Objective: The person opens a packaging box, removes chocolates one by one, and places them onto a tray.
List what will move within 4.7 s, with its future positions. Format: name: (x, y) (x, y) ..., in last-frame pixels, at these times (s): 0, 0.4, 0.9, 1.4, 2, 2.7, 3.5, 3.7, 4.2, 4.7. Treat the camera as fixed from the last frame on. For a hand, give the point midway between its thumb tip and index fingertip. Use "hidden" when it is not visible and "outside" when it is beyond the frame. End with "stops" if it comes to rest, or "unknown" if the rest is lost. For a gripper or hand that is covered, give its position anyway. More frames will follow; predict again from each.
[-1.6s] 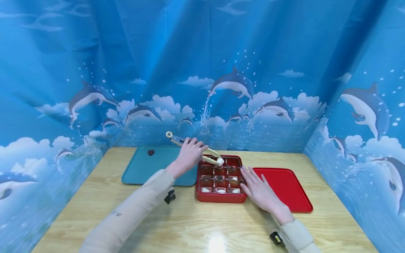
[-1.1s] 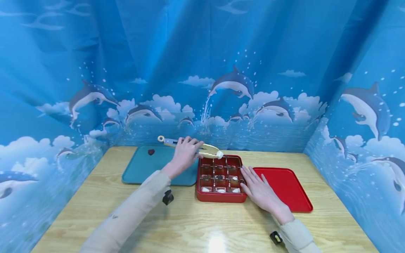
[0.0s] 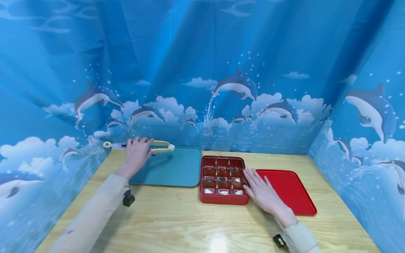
cream-tipped metal tongs: (139, 146) (140, 145) (142, 146) (144, 145) (167, 145) (205, 139) (231, 143) (233, 144) (232, 145) (235, 146)
left hand: (153, 145) (153, 148) (155, 150) (161, 144) (184, 144) (219, 144) (234, 151) (235, 152) (234, 152) (236, 156)

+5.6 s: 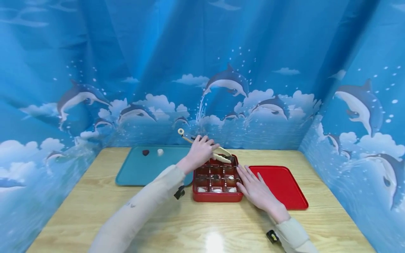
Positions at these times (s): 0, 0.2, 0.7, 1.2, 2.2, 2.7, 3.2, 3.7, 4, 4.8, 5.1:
cream-tipped metal tongs: (205, 146) (201, 146) (185, 142) (162, 141) (155, 142) (155, 143) (148, 142) (152, 147) (162, 150) (185, 152) (192, 152)
round dark chocolate: (230, 158) (228, 157) (214, 149) (192, 145) (176, 151) stops
left hand: (218, 152) (215, 150) (199, 144) (178, 142) (165, 148) (167, 147) (164, 141) (169, 147) (179, 152) (194, 161) (198, 160)

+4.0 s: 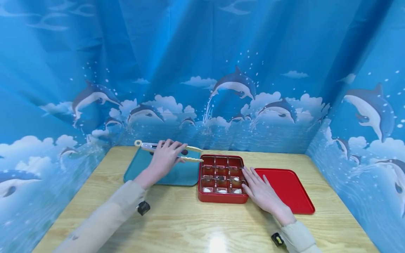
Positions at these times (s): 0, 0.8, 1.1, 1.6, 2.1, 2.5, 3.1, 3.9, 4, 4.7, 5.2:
cream-tipped metal tongs: (169, 149) (192, 152) (199, 152) (201, 154) (200, 154) (202, 155) (189, 158) (179, 161) (174, 161) (134, 158) (116, 154)
rectangular brown chocolate: hidden hidden hidden hidden hidden hidden hidden (210, 165) (206, 164) (169, 155) (146, 157)
left hand: (186, 152) (200, 161) (204, 161) (204, 164) (204, 162) (205, 165) (200, 168) (195, 164) (191, 162) (154, 157) (134, 155)

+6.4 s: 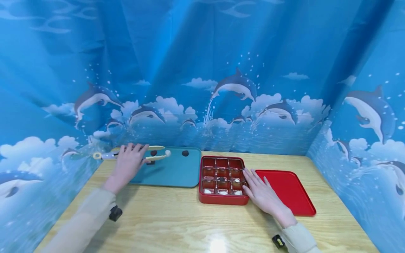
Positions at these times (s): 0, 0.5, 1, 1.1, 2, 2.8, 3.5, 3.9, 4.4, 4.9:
cream-tipped metal tongs: (131, 154) (154, 155) (180, 154) (184, 155) (212, 156) (217, 156) (219, 158) (215, 157) (216, 157) (201, 158)
oval dark chocolate: (222, 180) (222, 180) (222, 180) (222, 180) hidden hidden hidden hidden hidden (227, 173)
left hand: (148, 153) (172, 155) (196, 158) (200, 159) (215, 164) (221, 165) (223, 167) (220, 165) (219, 167) (214, 165)

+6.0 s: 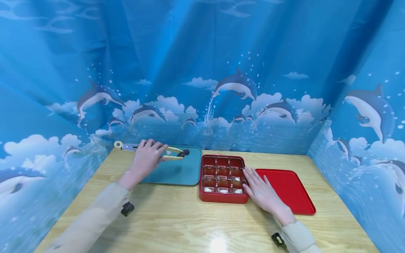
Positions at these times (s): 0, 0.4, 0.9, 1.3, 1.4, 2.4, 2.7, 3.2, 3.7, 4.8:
cream-tipped metal tongs: (149, 150) (142, 149) (148, 150) (146, 150) (147, 151) (185, 155) (203, 152) (222, 152) (232, 155) (210, 158)
oval dark chocolate: (181, 155) (167, 158) (170, 160) stops
white swirl chocolate: (237, 179) (237, 179) (237, 179) (237, 179) (237, 179) (237, 179) (237, 179) hidden hidden (237, 170)
left hand: (167, 152) (156, 154) (158, 156) (160, 154) (163, 154) (201, 156) (218, 156) (231, 162) (236, 164) (224, 163)

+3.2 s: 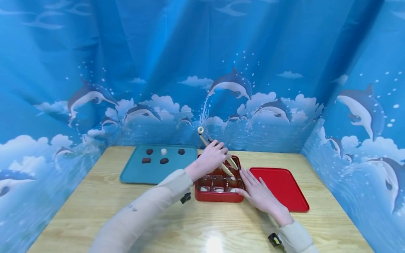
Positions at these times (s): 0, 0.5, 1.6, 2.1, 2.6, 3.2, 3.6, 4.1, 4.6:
cream-tipped metal tongs: (218, 152) (227, 154) (206, 157) (189, 156) (160, 157) (127, 159) (129, 159) (149, 151) (157, 150)
white swirl chocolate: hidden hidden (233, 169) (220, 164) (194, 159) (165, 157) (164, 157) (177, 157) (180, 160)
left hand: (226, 161) (232, 163) (220, 162) (204, 158) (176, 157) (147, 158) (148, 158) (163, 154) (170, 154)

